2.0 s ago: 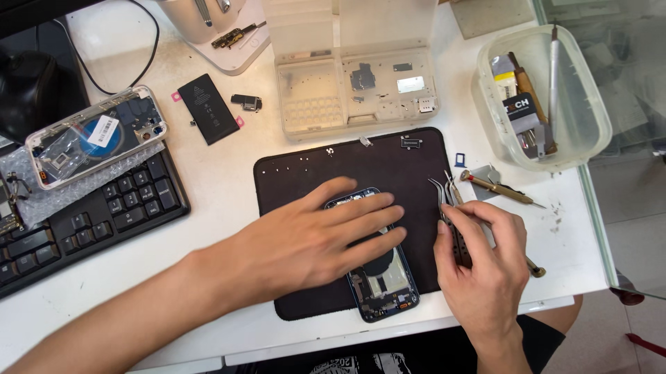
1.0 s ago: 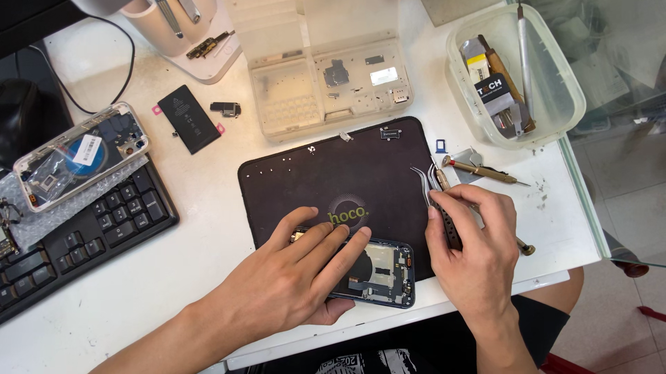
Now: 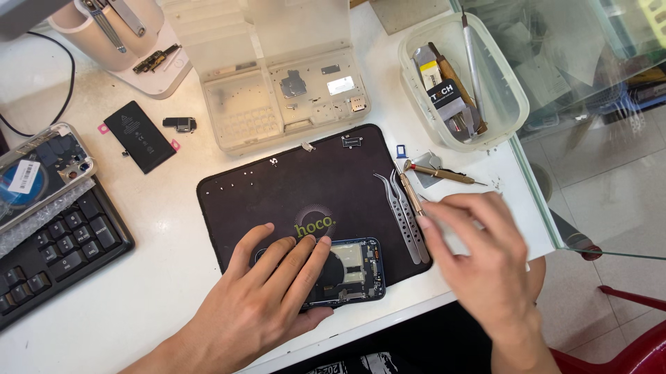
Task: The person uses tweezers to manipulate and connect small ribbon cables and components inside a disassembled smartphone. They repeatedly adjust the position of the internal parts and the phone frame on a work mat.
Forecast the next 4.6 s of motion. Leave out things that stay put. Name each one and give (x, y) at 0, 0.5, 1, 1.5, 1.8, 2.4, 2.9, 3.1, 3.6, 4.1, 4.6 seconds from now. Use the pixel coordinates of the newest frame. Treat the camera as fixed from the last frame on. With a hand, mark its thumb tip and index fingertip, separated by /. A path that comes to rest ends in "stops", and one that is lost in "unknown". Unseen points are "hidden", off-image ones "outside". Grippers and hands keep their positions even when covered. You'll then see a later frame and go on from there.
curved perforated metal tweezers: (402, 221) (403, 216) (412, 262) (409, 258) (457, 251) (482, 214) stops
curved perforated metal tweezers: (412, 218) (412, 218) (412, 218) (412, 218) (412, 218) (414, 217) (398, 248) (398, 255) stops
right hand: (426, 221)/(429, 201) (391, 218)/(398, 198) (397, 268)/(399, 259) (410, 269)/(392, 247) (433, 239)/(433, 217) (427, 221)/(428, 200) (401, 254)/(388, 225) (396, 272)/(385, 234) (417, 264)/(386, 244) stops

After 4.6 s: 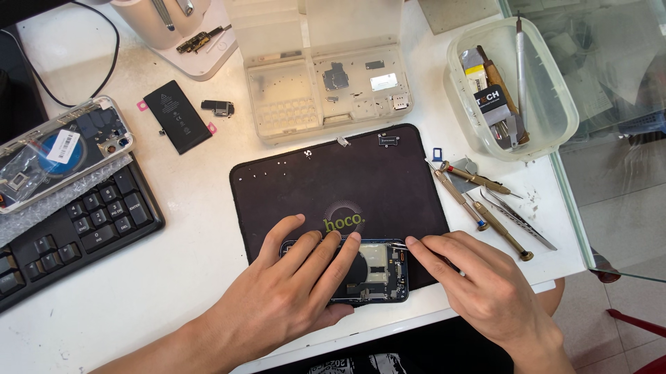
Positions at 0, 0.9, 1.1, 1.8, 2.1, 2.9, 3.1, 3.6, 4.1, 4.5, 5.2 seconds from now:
curved perforated metal tweezers: (438, 256) (433, 253) (433, 254) (430, 258) (430, 259) (431, 261) (434, 257) (426, 258) (375, 241) (370, 250) (367, 251)
left hand: (349, 316)/(352, 243) (349, 315)/(352, 244) (348, 315)/(351, 244) (349, 315)/(350, 251) (350, 314)/(349, 248) (350, 314)/(349, 240) (350, 318)/(347, 223) (319, 323)/(324, 218) (317, 324)/(315, 222) (317, 324)/(321, 226) (317, 325)/(324, 231)
right hand: (441, 265)/(413, 242) (440, 264)/(409, 239) (438, 263)/(408, 240) (424, 265)/(407, 247) unknown

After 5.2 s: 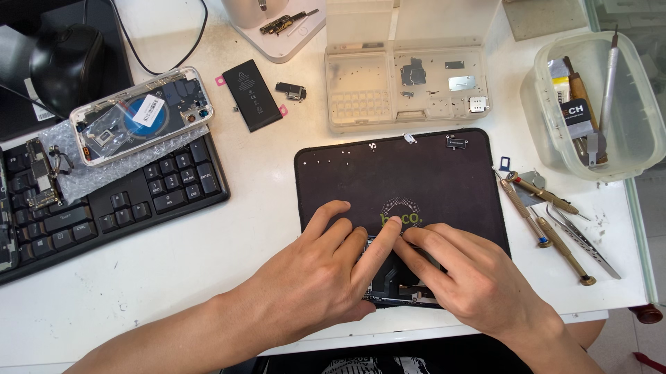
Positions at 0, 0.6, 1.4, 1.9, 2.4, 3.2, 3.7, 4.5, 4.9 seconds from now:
curved perforated metal tweezers: (428, 251) (422, 233) (420, 233) (419, 244) (416, 245) (425, 244) (428, 246) stops
left hand: (367, 317)/(388, 225) (364, 315)/(387, 225) (362, 316)/(384, 224) (365, 315)/(383, 227) (367, 307)/(382, 233) (363, 310)/(380, 231) (364, 312)/(379, 233) (363, 310)/(380, 235) (363, 313)/(380, 241)
right hand: (415, 264)/(402, 236) (421, 249)/(407, 234) (430, 245)/(409, 233) (425, 250)/(405, 235) (415, 251)/(401, 235) (426, 254)/(408, 231) (427, 258)/(408, 234) (431, 260)/(414, 236) (434, 262)/(420, 241)

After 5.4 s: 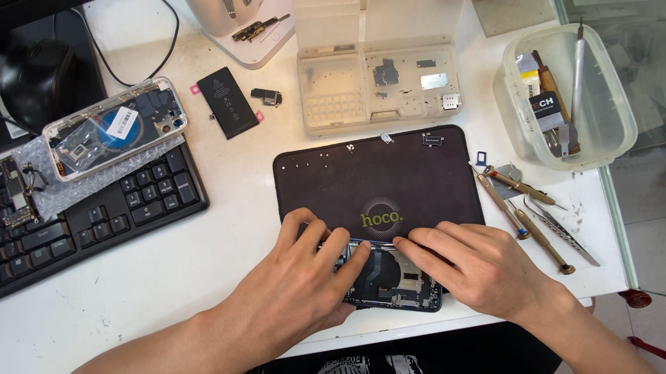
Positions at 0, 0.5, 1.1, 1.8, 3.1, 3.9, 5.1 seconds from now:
curved perforated metal tweezers: (416, 247) (419, 248) (426, 252) (422, 251) (459, 261) (432, 257) (421, 254)
right hand: (422, 258)/(406, 237) (426, 260)/(409, 238) (441, 264)/(409, 242) (428, 262)/(406, 239) (450, 272)/(443, 247) (429, 271)/(416, 251) (427, 268)/(409, 245)

